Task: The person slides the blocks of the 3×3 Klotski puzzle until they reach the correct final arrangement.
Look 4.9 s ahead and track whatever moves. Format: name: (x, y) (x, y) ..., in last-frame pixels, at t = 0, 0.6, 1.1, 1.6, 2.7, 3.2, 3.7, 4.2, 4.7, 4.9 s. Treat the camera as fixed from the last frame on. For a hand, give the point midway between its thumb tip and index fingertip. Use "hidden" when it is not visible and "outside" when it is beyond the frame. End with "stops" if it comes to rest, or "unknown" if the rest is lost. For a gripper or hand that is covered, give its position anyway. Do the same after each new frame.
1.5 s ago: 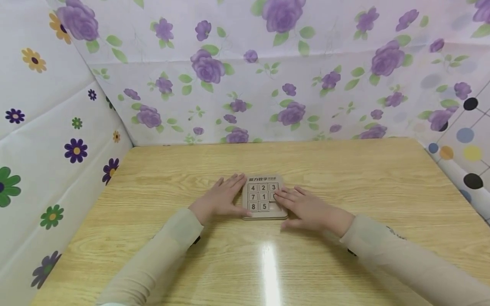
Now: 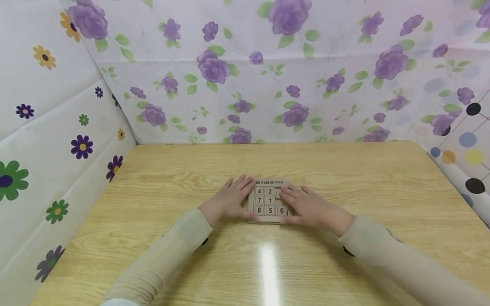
wooden number 6 tile: (282, 211) (282, 211) (282, 211) (282, 211) (282, 211) (282, 210) (281, 209) (281, 208) (280, 200) (280, 200)
wooden number 3 tile: (279, 194) (280, 202) (280, 202) hidden hidden (273, 200) stops
wooden number 2 tile: (269, 191) (269, 191) (279, 191) stops

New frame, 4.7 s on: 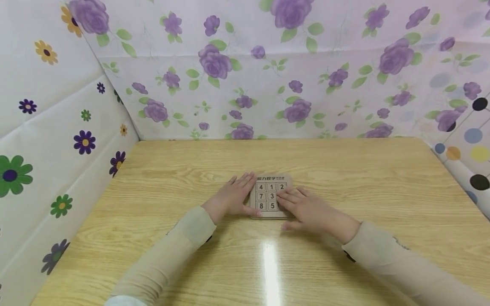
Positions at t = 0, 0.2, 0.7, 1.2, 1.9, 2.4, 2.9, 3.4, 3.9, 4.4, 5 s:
wooden number 3 tile: (272, 196) (272, 196) (272, 196) (272, 197) (273, 206) stops
wooden number 1 tile: (272, 187) (272, 187) (272, 187) (272, 187) (272, 187) (271, 188) (271, 192) (272, 197) (272, 197) (272, 197) hidden
wooden number 5 tile: (273, 206) (272, 205) (283, 206) hidden hidden (283, 207) stops
wooden number 4 tile: (261, 187) (261, 187) (261, 187) (261, 187) (261, 187) (261, 187) (261, 187) (261, 187) (262, 187) (272, 187) (271, 187)
right hand: (275, 211) (269, 215) (280, 217) (274, 211) (269, 221) (270, 203) (269, 205) (270, 206) (258, 200) (267, 201) (260, 210)

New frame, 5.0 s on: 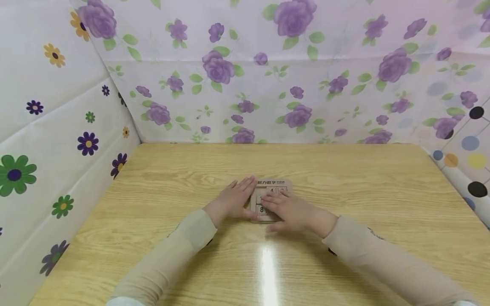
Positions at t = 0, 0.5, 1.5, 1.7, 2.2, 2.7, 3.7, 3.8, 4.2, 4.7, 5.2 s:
wooden number 2 tile: (283, 190) (283, 190) (283, 190) (283, 190) (283, 190) (283, 190) (272, 190) stops
wooden number 4 tile: (272, 190) (272, 190) (272, 190) (272, 190) (272, 193) (272, 201) stops
right hand: (260, 213) (258, 203) (264, 214) (259, 213) (267, 205) (270, 215) (271, 203) (273, 203) (282, 212) unknown

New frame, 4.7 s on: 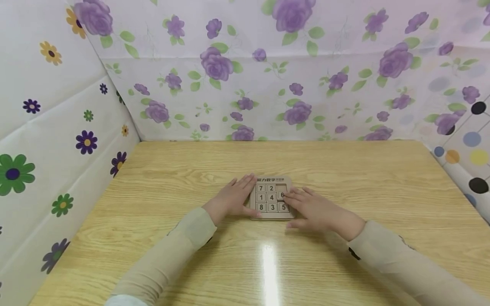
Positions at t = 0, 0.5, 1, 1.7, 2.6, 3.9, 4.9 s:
wooden number 2 tile: (271, 189) (271, 189) (271, 189) (271, 189) (271, 189) (271, 187) (260, 188)
wooden number 1 tile: (261, 197) (261, 197) (261, 197) (261, 197) (271, 198) hidden (271, 197)
wooden number 4 tile: (272, 197) (272, 197) (275, 197) hidden hidden hidden (282, 197)

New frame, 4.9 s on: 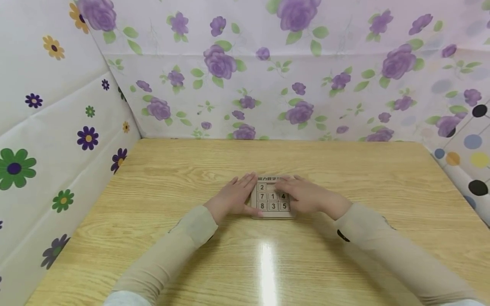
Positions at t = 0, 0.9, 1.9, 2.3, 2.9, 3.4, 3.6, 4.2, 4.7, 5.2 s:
wooden number 1 tile: (273, 196) (273, 196) (273, 196) (272, 196) (282, 196) stops
wooden number 4 tile: (283, 196) (283, 196) (282, 187) stops
right hand: (277, 191) (276, 191) (283, 192) (276, 201) (285, 203) (285, 203) (281, 199) (276, 203) (269, 196) (269, 194)

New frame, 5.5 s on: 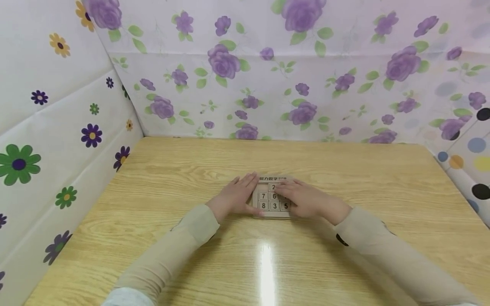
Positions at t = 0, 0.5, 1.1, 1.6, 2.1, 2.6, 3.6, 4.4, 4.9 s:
wooden number 2 tile: (273, 187) (273, 187) (273, 187) (273, 187) (264, 187) stops
wooden number 4 tile: (284, 187) (284, 187) (284, 187) (284, 187) (284, 187) (284, 187) (284, 187) (273, 187) (274, 187)
right hand: (279, 194) (287, 203) (290, 197) (285, 195) (265, 197) (286, 193) (286, 205) (279, 196) (286, 198)

